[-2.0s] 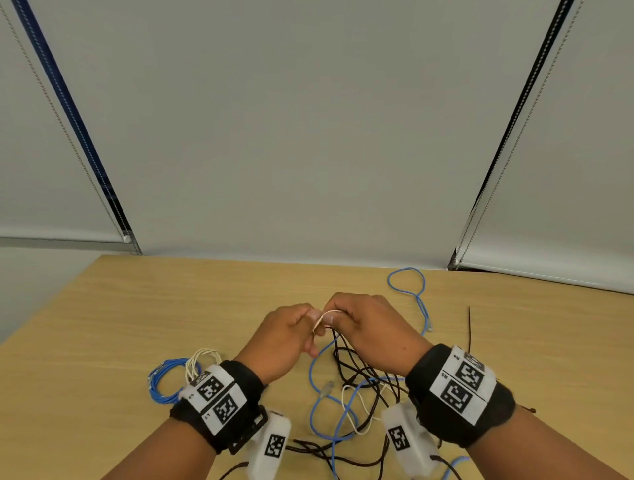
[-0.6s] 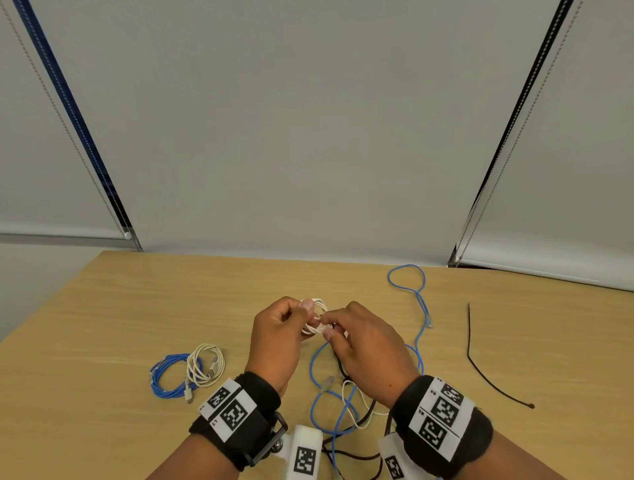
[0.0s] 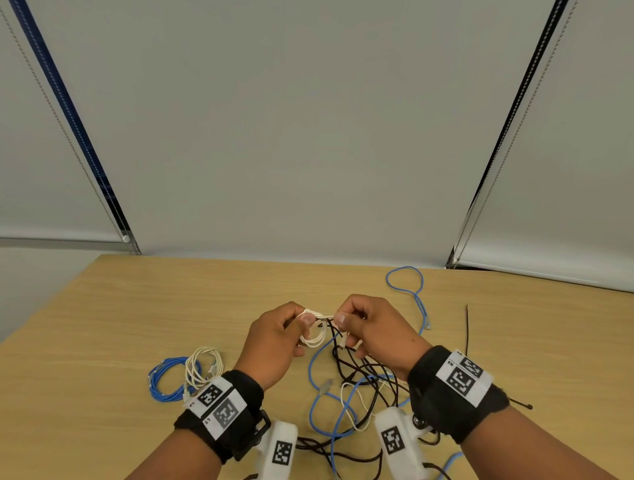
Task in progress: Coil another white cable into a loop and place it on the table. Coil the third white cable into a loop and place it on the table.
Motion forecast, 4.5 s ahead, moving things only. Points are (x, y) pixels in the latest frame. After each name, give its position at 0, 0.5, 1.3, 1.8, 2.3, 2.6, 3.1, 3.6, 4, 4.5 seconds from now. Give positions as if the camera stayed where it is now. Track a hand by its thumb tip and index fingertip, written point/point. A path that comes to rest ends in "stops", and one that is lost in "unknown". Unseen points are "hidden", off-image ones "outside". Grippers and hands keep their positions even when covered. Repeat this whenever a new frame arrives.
white USB cable: (316, 328) (324, 330) (299, 339) (220, 356) (228, 359) (219, 359) stops
short white cable: (357, 405) (357, 405) (357, 405) (352, 420) (332, 375) (334, 346) (359, 273) (344, 298) (311, 306) (344, 312)
left hand: (307, 315)/(315, 327) (317, 316)/(323, 326) (293, 328)/(296, 342) (213, 347)/(214, 344) (228, 345)/(235, 346) (330, 356)/(323, 306) (300, 305)/(302, 317) (318, 306)/(321, 318) (280, 256)/(290, 255) (321, 302)/(334, 326)
right hand: (339, 318)/(337, 327) (339, 308)/(332, 312) (318, 332)/(316, 339) (338, 404)/(352, 405) (332, 353)/(332, 359) (332, 326)/(325, 332) (386, 262)/(383, 275) (351, 298)/(351, 309) (325, 338)/(316, 342) (345, 289)/(340, 299)

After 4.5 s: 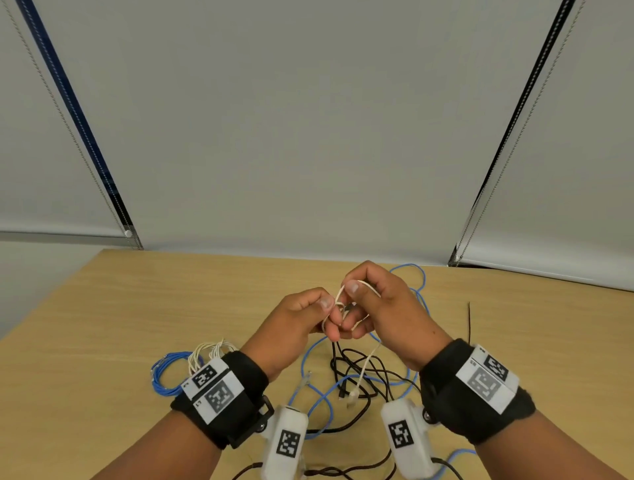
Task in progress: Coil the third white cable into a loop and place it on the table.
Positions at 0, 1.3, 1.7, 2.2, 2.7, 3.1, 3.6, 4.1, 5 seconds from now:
short white cable: (349, 308) (336, 318) (343, 335) (346, 325) (344, 331) (339, 341) (339, 330) (327, 319) (334, 326)
left hand: (325, 298)/(338, 322) (329, 317)/(343, 334) (331, 321)/(341, 327) (324, 310)/(341, 316) (332, 322)/(325, 319) (324, 331)/(332, 327) (336, 317)/(336, 323) (317, 307)/(320, 313) (323, 317)/(327, 323)
right hand: (349, 285)/(344, 294) (341, 307)/(339, 317) (339, 308)/(339, 319) (348, 302)/(349, 313) (344, 310)/(343, 318) (333, 318)/(333, 326) (346, 311)/(344, 314) (350, 308)/(344, 315) (340, 315)/(342, 330)

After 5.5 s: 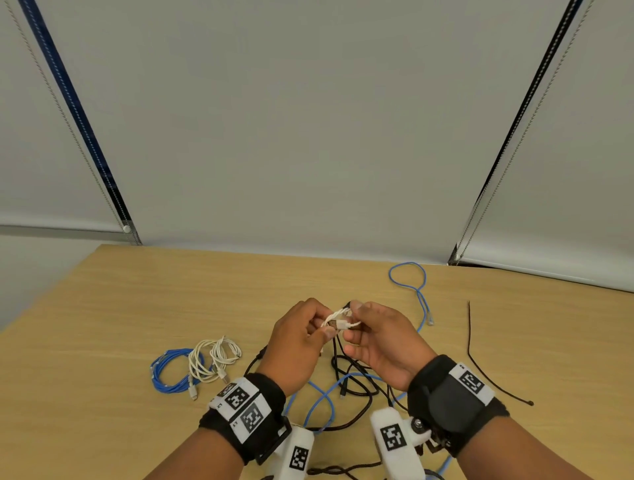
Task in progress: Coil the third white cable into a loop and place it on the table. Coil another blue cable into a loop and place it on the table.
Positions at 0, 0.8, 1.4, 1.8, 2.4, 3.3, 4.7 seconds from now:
short white cable: (340, 320) (336, 323) (283, 338) (219, 355) (218, 349) stops
blue network cable: (325, 394) (325, 394) (325, 394) (301, 406) (326, 311) (325, 297) (322, 283)
left hand: (330, 328)/(332, 325) (327, 320)/(322, 311) (268, 330)/(272, 329) (201, 349)/(207, 343) (314, 309)/(318, 316) (287, 212)/(296, 223) (292, 213)/(302, 223)
right hand: (348, 305)/(346, 313) (351, 315)/(344, 314) (321, 348)/(314, 352) (306, 436)/(303, 420) (339, 319)/(334, 324) (334, 329)/(339, 338) (335, 331)/(327, 336)

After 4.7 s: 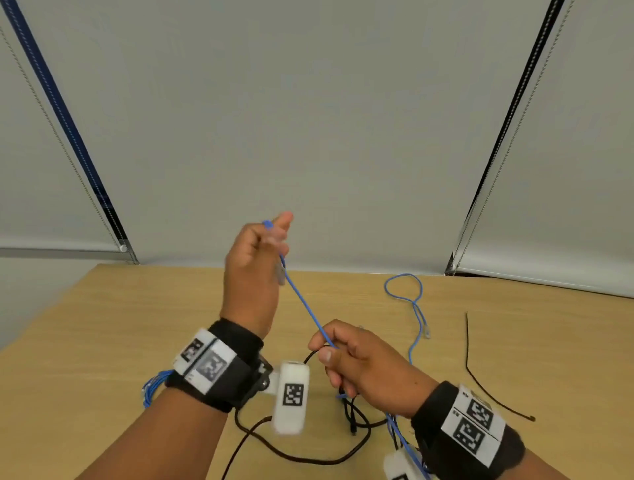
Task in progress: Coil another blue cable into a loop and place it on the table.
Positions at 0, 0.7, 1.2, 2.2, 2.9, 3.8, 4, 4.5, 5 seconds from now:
blue network cable: (304, 303) (351, 316) (325, 315) (349, 309) (321, 316) (295, 321) (306, 335) (306, 304) (299, 290)
thin black cable: (357, 413) (357, 413) (357, 413) (357, 413) (357, 413) (365, 357) (371, 357) (342, 380) (342, 380)
left hand: (275, 232)/(284, 242) (337, 297)/(337, 326) (307, 275)/(314, 307) (328, 301)/(330, 325) (315, 283)/(311, 312) (306, 330)/(295, 342) (303, 333)/(295, 345) (288, 272)/(296, 291) (301, 275)/(307, 287)
right hand: (321, 350)/(313, 355) (352, 294)/(349, 302) (343, 300)/(328, 298) (345, 303)/(344, 305) (358, 300)/(354, 314) (411, 273)/(394, 275) (424, 269)/(413, 267) (339, 326)/(332, 327) (308, 332)/(320, 348)

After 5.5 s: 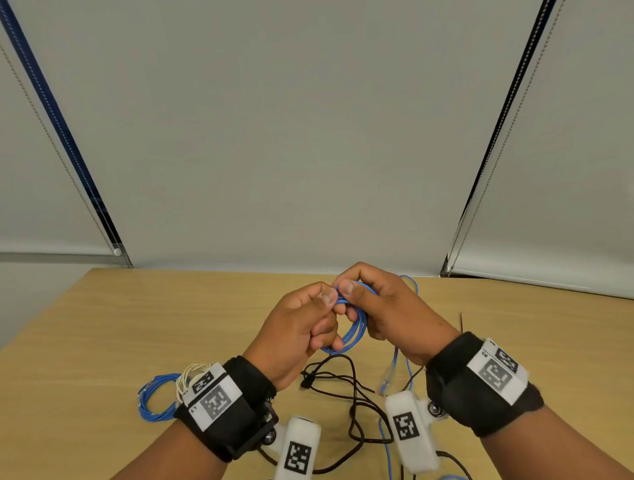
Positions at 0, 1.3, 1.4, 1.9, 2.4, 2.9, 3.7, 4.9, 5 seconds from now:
blue network cable: (348, 317) (318, 320) (317, 324) (309, 334) (306, 329) (322, 336) (321, 329) (195, 374) (189, 374)
thick black HDMI cable: (361, 435) (361, 435) (361, 435) (361, 435) (361, 435) (361, 435) (361, 435) (273, 446) (260, 415)
left hand: (333, 289)/(343, 310) (302, 301)/(319, 316) (303, 303)/(318, 317) (296, 311)/(304, 325) (291, 309)/(305, 318) (305, 314)/(318, 324) (301, 316)/(309, 327) (190, 358)/(194, 348) (239, 365)/(246, 357)
right hand: (342, 283)/(336, 296) (320, 336)/(311, 325) (322, 333)/(316, 342) (333, 322)/(336, 342) (335, 333)/(331, 338) (338, 322)/(338, 323) (332, 340)/(333, 333) (303, 435)/(298, 432) (295, 401)/(293, 405)

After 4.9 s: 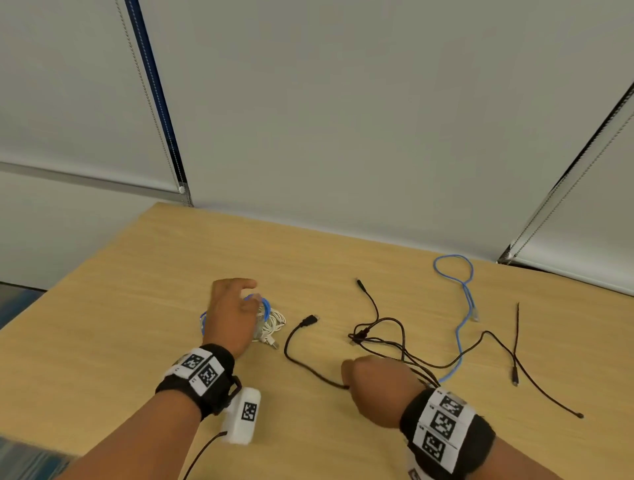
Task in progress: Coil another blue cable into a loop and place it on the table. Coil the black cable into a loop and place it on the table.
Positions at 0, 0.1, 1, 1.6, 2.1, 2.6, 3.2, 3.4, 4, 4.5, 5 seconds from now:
thick black HDMI cable: (337, 385) (336, 354) (435, 261) (448, 311) (428, 278) (461, 320) (455, 247) (471, 241) (394, 302) (430, 286) (414, 256)
left hand: (256, 295)/(260, 287) (305, 309)/(312, 303) (349, 204)/(370, 221) (423, 330)/(429, 348) (319, 279)/(332, 294) (389, 278)/(391, 297) (379, 295)/(377, 308) (378, 291)/(374, 304) (353, 223)/(368, 240) (410, 272)/(409, 306) (374, 218)/(390, 253)
right hand: (356, 383)/(350, 379) (356, 351)/(352, 354) (434, 289)/(433, 298) (460, 268)/(445, 269) (518, 258)/(501, 272) (521, 205)/(497, 202) (483, 231)/(474, 255) (514, 224)/(500, 244) (391, 339)/(386, 340) (425, 281)/(427, 281) (425, 284)/(409, 282)

